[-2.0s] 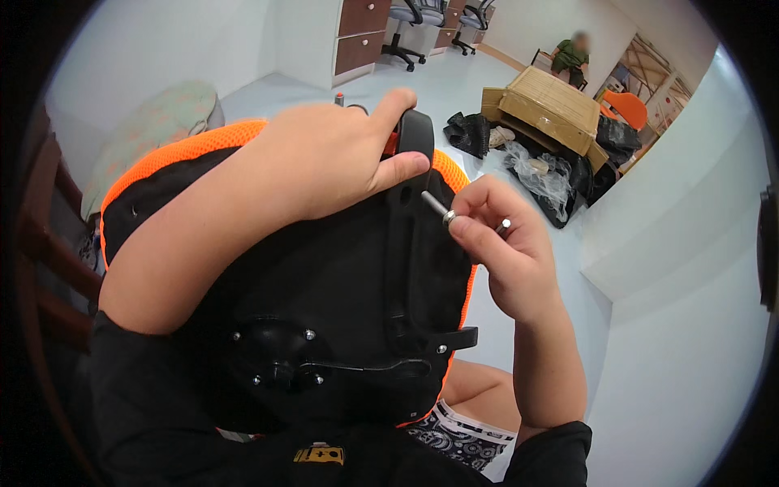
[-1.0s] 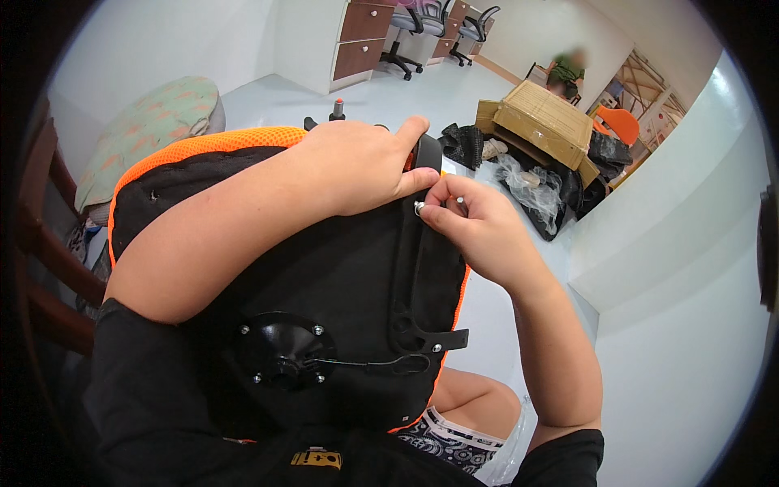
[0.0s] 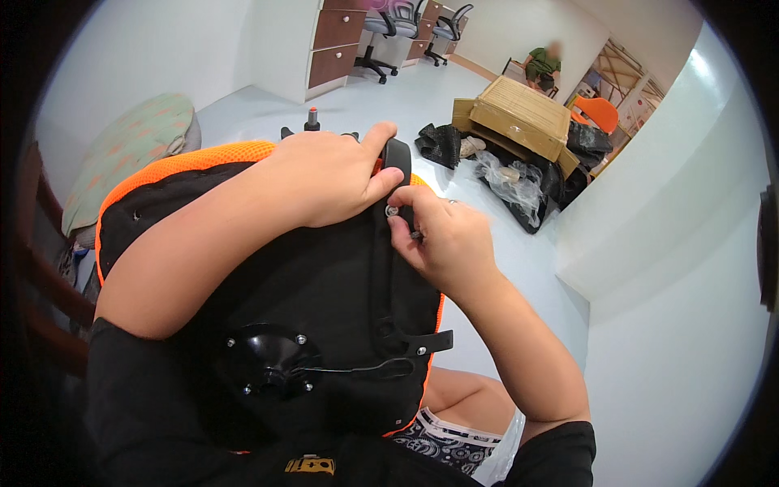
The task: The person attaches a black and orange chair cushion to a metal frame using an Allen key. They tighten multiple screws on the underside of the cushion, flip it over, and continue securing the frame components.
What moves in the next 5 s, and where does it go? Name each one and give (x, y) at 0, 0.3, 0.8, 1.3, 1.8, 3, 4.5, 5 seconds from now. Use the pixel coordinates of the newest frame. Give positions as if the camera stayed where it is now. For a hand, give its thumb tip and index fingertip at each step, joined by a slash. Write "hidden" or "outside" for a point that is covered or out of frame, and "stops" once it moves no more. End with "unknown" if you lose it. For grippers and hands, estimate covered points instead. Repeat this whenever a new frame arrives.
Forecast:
black and orange chair cushion: (280, 292) (285, 292) (286, 290) (284, 293) (287, 295) (276, 300) (301, 301) (288, 305)
black plastic armrest: (386, 261) (384, 262) (382, 262) (390, 274) (377, 280) (381, 275) (377, 289) (384, 280)
left hand: (386, 172)/(379, 131) (385, 176)/(391, 135) (387, 177)/(387, 142) (381, 184)/(387, 146) (377, 185)/(378, 145) (380, 180)/(388, 145) (380, 183)/(394, 148) (386, 187)/(393, 154)
right hand: (397, 221)/(402, 206) (395, 224)/(403, 210) (390, 224)/(397, 209) (374, 221)/(399, 220) (368, 221)/(394, 230) (379, 229)/(393, 215) (377, 220)/(395, 222) (364, 238)/(400, 225)

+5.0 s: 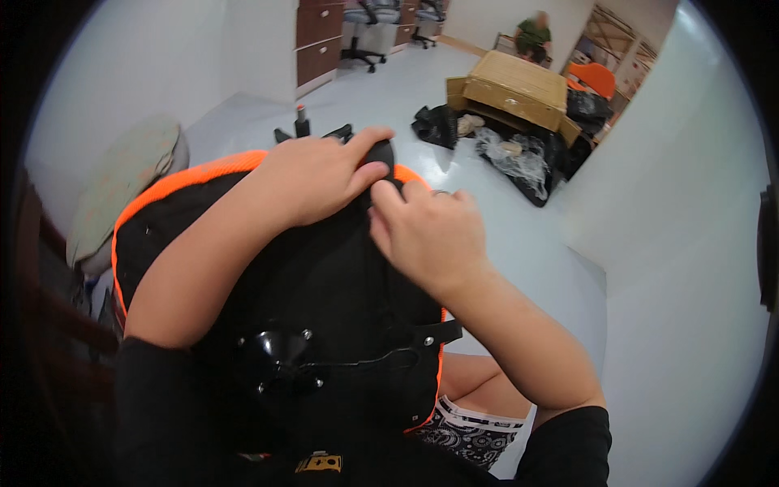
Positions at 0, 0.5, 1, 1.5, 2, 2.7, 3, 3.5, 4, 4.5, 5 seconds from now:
silver bolt with washer: hidden (375, 194) (376, 198) (376, 203) hidden hidden hidden hidden hidden (402, 213) (401, 212)
black and orange chair cushion: (290, 302) (281, 293) (278, 292) (282, 294) (310, 290) (309, 287) (311, 287) (310, 288) (310, 297) (292, 309) (288, 305)
black plastic armrest: (383, 265) (382, 251) (378, 252) (379, 259) (389, 264) (367, 263) (368, 264) (367, 265) (384, 276) (396, 272) (398, 271)
left hand: (373, 171)/(377, 136) (378, 168)/(378, 133) (380, 167)/(382, 132) (374, 174)/(382, 135) (376, 170)/(381, 126) (361, 161)/(345, 136) (363, 163)/(347, 139) (364, 161)/(350, 124) (382, 170)/(374, 115) (398, 168)/(392, 134) (404, 170)/(394, 136)
right hand: (357, 226)/(393, 207) (373, 212)/(400, 200) (378, 208)/(387, 194) (379, 218)/(392, 192) (372, 200)/(392, 193) (360, 196)/(379, 197) (359, 200)/(380, 205) (361, 200)/(381, 201) (373, 205)/(392, 206) (399, 227)/(424, 231) (398, 212)/(424, 210)

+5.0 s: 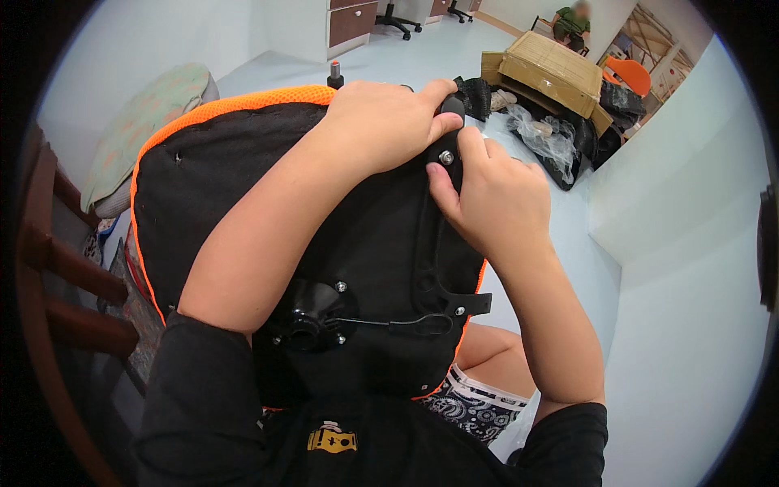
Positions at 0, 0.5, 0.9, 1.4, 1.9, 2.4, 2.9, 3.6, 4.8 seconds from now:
silver bolt with washer: (447, 157) (442, 155) (438, 153) (438, 153) (438, 153) (438, 153) (419, 143) stops
silver Allen key: hidden hidden hidden (482, 144) (469, 148) (442, 139) (439, 141) (430, 159) (438, 160)
black plastic armrest: (431, 222) (430, 221) (427, 218) (423, 212) (412, 208) (416, 209) stops
left hand: (448, 120)/(440, 89) (448, 119)/(438, 87) (440, 117)/(425, 81) (436, 111)/(426, 81) (423, 104)/(414, 76) (433, 101)/(410, 82) (427, 101)/(402, 88) (421, 107)/(411, 84) (429, 89)/(420, 83)
right hand: (440, 160)/(466, 161) (427, 161)/(452, 154) (457, 155)/(471, 164) (490, 154)/(488, 136) (470, 152)/(471, 135) (449, 148)/(452, 140) (450, 145)/(452, 138) (425, 178)/(436, 159) (435, 190)/(450, 175)

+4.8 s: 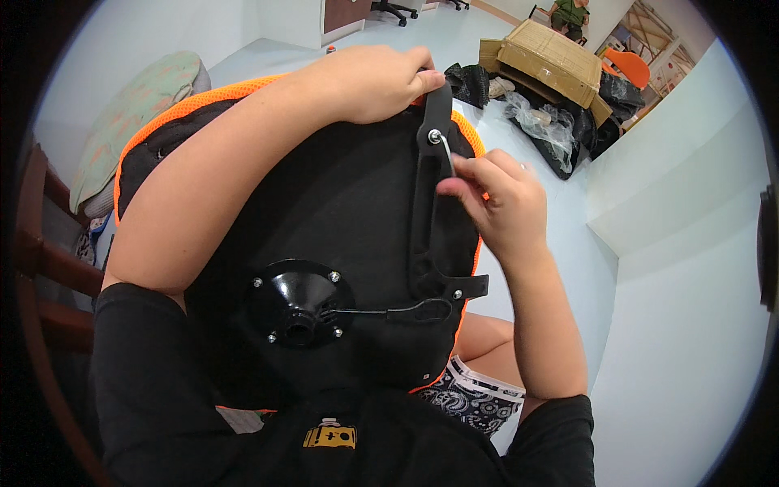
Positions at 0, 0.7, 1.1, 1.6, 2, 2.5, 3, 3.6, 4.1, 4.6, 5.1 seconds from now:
silver bolt with washer: (435, 136) (433, 135) (432, 135) (439, 136) (446, 137) (448, 139) (449, 141) (451, 141) (452, 141) (475, 137) (461, 142)
silver Allen key: (448, 153) (447, 133) (442, 145) (451, 144) (458, 142) (431, 154) (459, 153) (454, 155) (451, 157) (472, 136) (471, 158)
black and orange chair cushion: (304, 237) (302, 237) (306, 234) (318, 227) (318, 231) (320, 232) (322, 234) stops
left hand: (439, 79)/(427, 72) (392, 102)/(405, 66) (397, 101)/(395, 84) (400, 101)/(380, 86) (397, 100)/(375, 86) (403, 104)/(386, 90) (400, 107)/(381, 93) (409, 103)/(391, 92) (402, 104)/(383, 93) (417, 98)/(399, 85) (418, 101)/(397, 89)
right hand: (445, 185)/(460, 170) (459, 146)/(449, 129) (431, 166)/(440, 146) (422, 110)/(430, 94) (468, 161)/(474, 149) (422, 164)/(440, 128) (466, 174)/(468, 153) (451, 101)/(461, 78) (461, 192)/(459, 178) (483, 101)/(486, 82) (482, 185)/(487, 173)

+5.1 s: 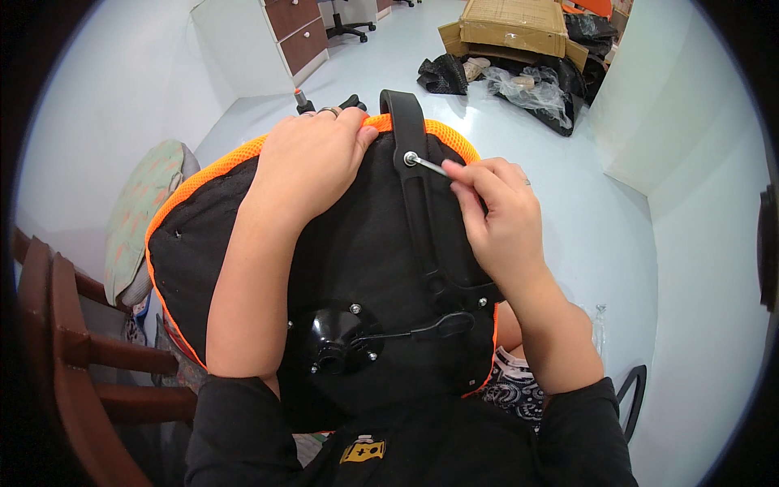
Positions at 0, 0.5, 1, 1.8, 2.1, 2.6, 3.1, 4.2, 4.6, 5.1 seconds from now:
silver Allen key: (432, 167) (429, 144) (436, 156) (435, 155) (435, 155) (427, 175) hidden (425, 178) (417, 181) (412, 180)
black and orange chair cushion: (326, 274) (327, 271) (328, 271) (325, 271) (324, 272) (324, 276) (327, 270) (332, 273) (330, 276) (343, 274)
right hand: (450, 189)/(453, 175) (432, 105)/(444, 80) (452, 187)/(456, 164) (407, 108)/(412, 96) (452, 160)/(439, 143) (435, 206)/(437, 187) (409, 115)/(410, 92) (434, 206)/(456, 197) (424, 218)/(403, 138) (403, 220)/(363, 112)

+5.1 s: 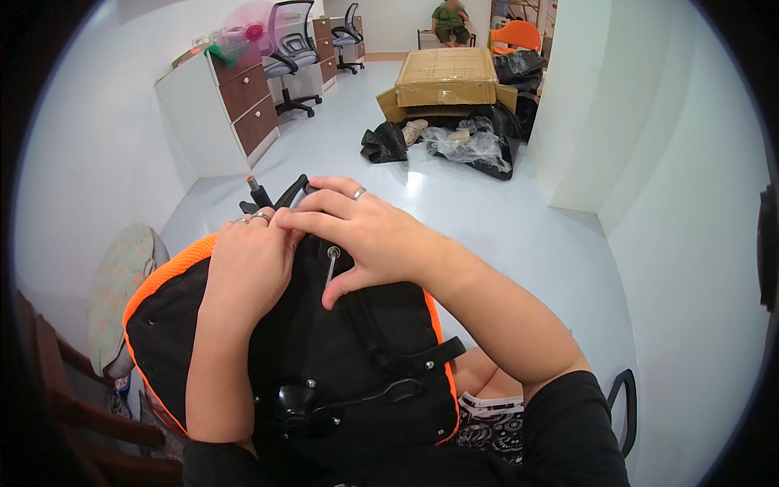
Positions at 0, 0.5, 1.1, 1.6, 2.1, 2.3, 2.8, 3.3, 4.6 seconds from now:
silver bolt with washer: (333, 252) hidden hidden hidden hidden hidden hidden (351, 260) (357, 252)
silver Allen key: (331, 270) (327, 265) hidden hidden hidden hidden hidden (360, 259) (374, 255)
black and orange chair cushion: (292, 351) (291, 350) (298, 352) (296, 358) (294, 362) (286, 364) (276, 360) (281, 356) (287, 347)
black plastic armrest: (358, 309) (360, 307) (361, 311) (372, 317) (372, 321) (363, 323) (364, 316) (364, 315) (373, 306)
left hand: (287, 230)/(281, 224) (275, 229)/(272, 225) (280, 229)/(274, 208) (280, 250)/(277, 221) (260, 277)/(261, 232) (256, 276)/(254, 238) (279, 267)/(271, 231) (277, 260)/(272, 229) (238, 266)/(205, 246)
right hand: (331, 303)/(284, 221) (317, 285)/(290, 215) (302, 236)/(286, 209) (334, 232)/(316, 231) (336, 268)/(333, 272) (339, 275)/(345, 271) (360, 263)/(359, 244) (351, 271)/(378, 254) (370, 262)/(404, 267)

